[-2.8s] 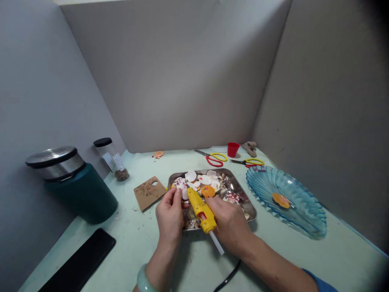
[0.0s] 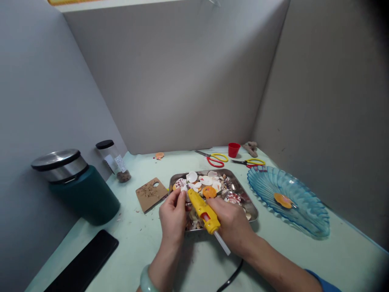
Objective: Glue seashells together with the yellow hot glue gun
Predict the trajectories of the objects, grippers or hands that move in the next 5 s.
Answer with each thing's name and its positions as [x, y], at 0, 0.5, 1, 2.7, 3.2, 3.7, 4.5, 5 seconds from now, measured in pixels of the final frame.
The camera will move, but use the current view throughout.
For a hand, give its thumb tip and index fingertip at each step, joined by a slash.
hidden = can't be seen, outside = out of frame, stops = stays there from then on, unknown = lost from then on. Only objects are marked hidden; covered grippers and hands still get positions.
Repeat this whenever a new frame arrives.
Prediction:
yellow hot glue gun: [204, 211] [203, 212] [204, 211] [203, 211] [203, 211] [203, 210] [202, 210] [206, 203]
right hand: [207, 212]/[208, 214] [206, 211]/[208, 215] [206, 211]/[207, 214] [206, 211]/[209, 214] [206, 211]/[208, 214] [207, 211]/[209, 212] [205, 210]/[209, 213] [215, 208]/[212, 206]

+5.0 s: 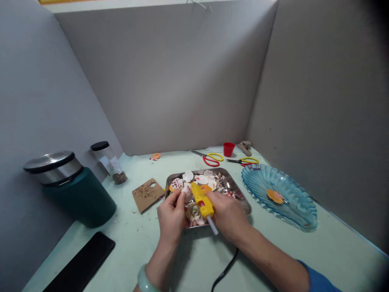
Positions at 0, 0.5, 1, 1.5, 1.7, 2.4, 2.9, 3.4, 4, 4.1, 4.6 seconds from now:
yellow hot glue gun: [202, 201] [200, 209] stops
small white and pink seashell piece: [187, 192] [181, 189] stops
left hand: [186, 191]/[184, 190] [184, 189]/[183, 189] [184, 189]/[183, 189] [183, 189]/[181, 188] [182, 189]/[179, 188] [182, 190]/[180, 188] [180, 188]/[178, 187] stops
right hand: [210, 206]/[207, 204] [202, 209]/[205, 212] stops

